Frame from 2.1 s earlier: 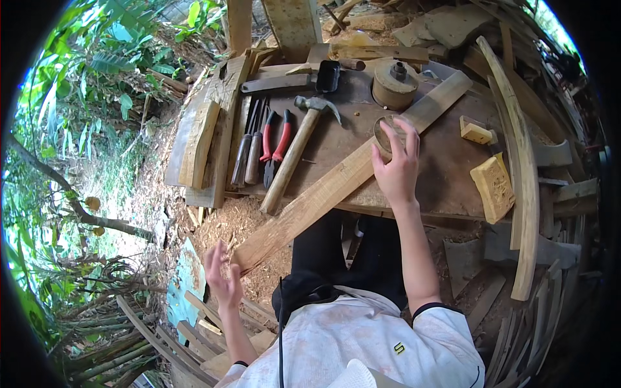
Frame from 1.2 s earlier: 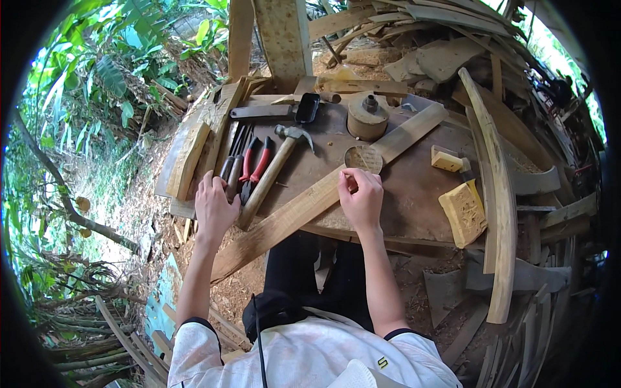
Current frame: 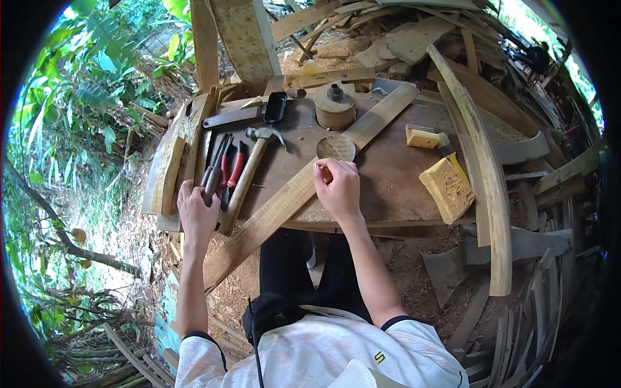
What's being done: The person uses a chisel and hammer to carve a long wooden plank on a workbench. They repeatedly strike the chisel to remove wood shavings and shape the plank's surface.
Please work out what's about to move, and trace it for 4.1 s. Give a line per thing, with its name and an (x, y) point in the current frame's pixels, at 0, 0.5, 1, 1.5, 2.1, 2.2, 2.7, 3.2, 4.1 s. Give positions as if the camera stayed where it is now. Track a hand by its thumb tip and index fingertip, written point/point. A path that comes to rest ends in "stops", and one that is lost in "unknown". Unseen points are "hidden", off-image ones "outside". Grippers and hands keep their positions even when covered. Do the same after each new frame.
wooden-handled chisel: (215, 172) (199, 186) (170, 244) (184, 235) (220, 225) (220, 223) (205, 224) (184, 232) (201, 268)
claw hammer: (247, 175) (247, 175) (247, 175) (247, 175) (247, 175) (246, 174) (241, 176) (229, 168) (364, 191)
round wooden disc: (336, 150) (336, 150) (336, 150) (336, 150) (346, 147) (357, 145) (372, 154) (387, 157) (387, 157)
left hand: (211, 197)/(201, 192) (189, 203)/(179, 198) (168, 259)/(158, 247) (201, 230)/(189, 221) (236, 223)/(224, 218) (233, 222)/(221, 219) (221, 223)/(210, 223) (201, 211)/(202, 217) (250, 276)/(229, 253)
right hand: (316, 165)/(318, 167) (318, 165)/(320, 165) (243, 214)/(259, 194) (243, 213)/(255, 193) (331, 184)/(340, 162) (347, 182)/(361, 163) (346, 199)/(360, 172) (306, 216)/(309, 204) (346, 194)/(346, 180)

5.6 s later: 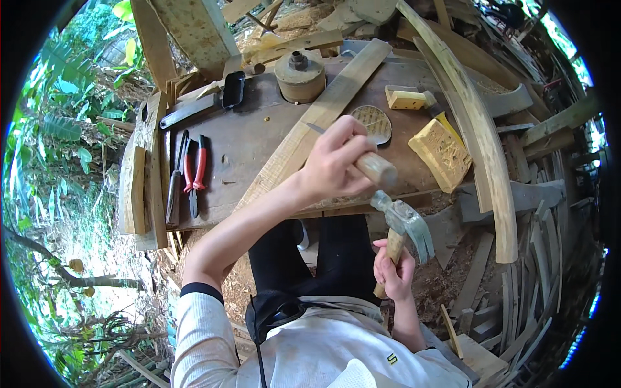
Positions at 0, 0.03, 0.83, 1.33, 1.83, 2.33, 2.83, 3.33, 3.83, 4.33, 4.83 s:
wooden-handled chisel: (354, 155) (355, 155) (355, 168) (356, 167) (347, 169) (346, 167) (349, 170) (349, 171) (352, 169) stops
claw hammer: (396, 242) (395, 241) (404, 245) (405, 258) (398, 268) (388, 274) (387, 277) (387, 278) (386, 273) (386, 265) (391, 268)
left hand: (382, 162)/(364, 153) (386, 166)/(368, 156) (384, 185)/(370, 178) (380, 178)/(367, 173) (371, 169)/(354, 172) (373, 170)/(355, 172) (374, 189)/(363, 179) (372, 194)/(365, 183) (371, 194)/(365, 183) (372, 193)/(364, 181) (372, 187)/(366, 178)
right hand: (382, 259)/(375, 243) (384, 259)/(376, 243) (398, 253)/(390, 243) (414, 270)/(390, 251) (396, 274)/(382, 260) (366, 280)/(370, 262) (372, 277)/(368, 271) (373, 271)/(369, 270) (373, 272)/(371, 272) (376, 268)/(373, 266) (392, 283)/(378, 262)

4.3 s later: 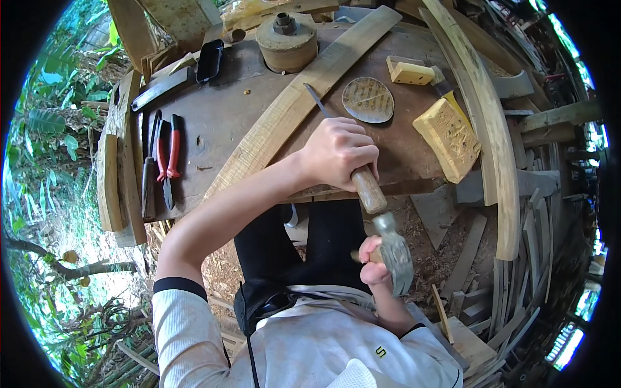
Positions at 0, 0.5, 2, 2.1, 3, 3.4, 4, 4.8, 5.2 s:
claw hammer: (381, 255) (387, 260) (391, 250) (390, 252) (395, 265) (399, 276) (377, 267) (384, 263) (390, 279)
right hand: (371, 260)/(367, 256) (389, 278)/(373, 251) (421, 253)/(384, 243) (420, 254)/(382, 244) (424, 273)/(386, 256) (425, 297)/(391, 269) (392, 282)/(364, 261) (400, 275)/(369, 256) (403, 305)/(380, 268)

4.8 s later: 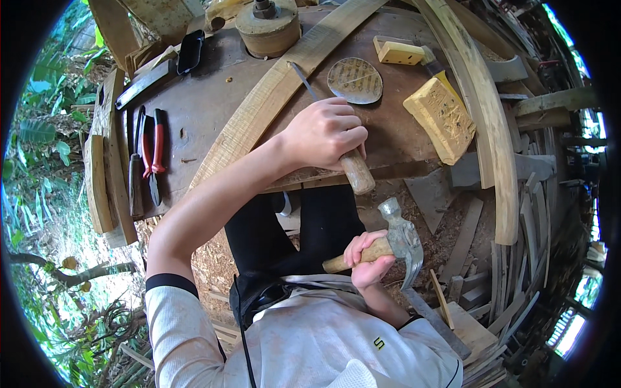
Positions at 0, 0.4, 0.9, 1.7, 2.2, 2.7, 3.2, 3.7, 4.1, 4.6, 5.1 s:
wooden-handled chisel: (334, 128) (333, 128) (333, 125) (328, 118) (329, 122) (327, 119) (324, 113) (331, 131) (333, 136) (336, 141) (336, 136)
claw hammer: (378, 250) (385, 266) (370, 249) (374, 246) (393, 264) (378, 233) (383, 259) (383, 248) (385, 248) (387, 247) (389, 265)
left hand: (359, 158)/(349, 144) (356, 159)/(349, 145) (355, 155)/(348, 143) (356, 134)/(342, 129) (359, 146)/(345, 134) (357, 147)/(344, 134) (355, 140)/(340, 127) (357, 160)/(345, 146) (360, 164)/(348, 150) stops
right hand: (395, 262)/(363, 243) (400, 293)/(375, 255) (377, 264)/(354, 240) (383, 258)/(358, 239) (409, 292)/(378, 253) (372, 249)/(363, 238) (388, 294)/(370, 247) (391, 276)/(368, 238) (392, 273)/(369, 237) (396, 271)/(370, 235) (372, 285)/(370, 258)

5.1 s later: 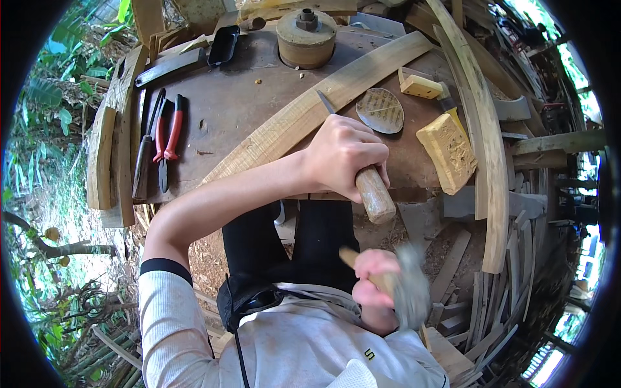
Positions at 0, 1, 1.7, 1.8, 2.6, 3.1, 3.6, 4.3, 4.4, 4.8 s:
wooden-handled chisel: (355, 155) (348, 142) (349, 143) (344, 142) (347, 141) stops
claw hammer: (386, 279) (381, 263) (379, 276) (368, 251) (380, 262) (381, 263) (386, 260) (384, 258) (377, 249) (385, 275)
long wooden plank: (293, 121) (293, 121) (293, 121) (277, 113) (284, 110) stops
left hand: (374, 187)/(366, 171) (369, 170)/(361, 156) (365, 173)/(357, 158) (363, 172)/(356, 157) (365, 170)/(358, 157) stops
right hand: (370, 296)/(369, 271) (372, 287)/(365, 260) (383, 288)/(361, 252) (375, 275)/(357, 246) (392, 280)/(365, 250) (404, 279)/(372, 252) (414, 274)/(379, 249) (412, 265)/(373, 245) (406, 265)/(367, 247) (409, 298)/(381, 265)

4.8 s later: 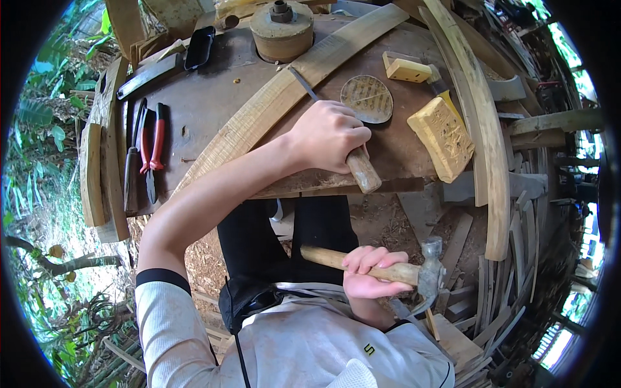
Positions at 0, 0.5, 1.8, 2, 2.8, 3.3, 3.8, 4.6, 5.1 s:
wooden-handled chisel: (338, 130) (338, 130) (334, 144) (334, 145) (324, 144) (314, 142) (317, 140) (268, 117) (235, 131)
claw hammer: (383, 270) (371, 258) (373, 251) (380, 267) (365, 258) (375, 277) (380, 312) (364, 252) (357, 249)
left hand: (356, 159)/(348, 146) (354, 155)/(348, 142) (356, 176)/(347, 162) (355, 177)/(345, 162) (348, 174)/(334, 160) (337, 174)/(328, 163) (337, 173)/(330, 160) (298, 140)/(289, 123) (272, 131)/(252, 117)
right hand: (410, 293)/(379, 260) (390, 260)/(356, 243) (393, 261)/(361, 243) (400, 288)/(371, 257) (373, 268)/(351, 248) (388, 300)/(363, 264) (371, 337)/(363, 299) (361, 254)/(345, 243) (357, 248)/(340, 240)

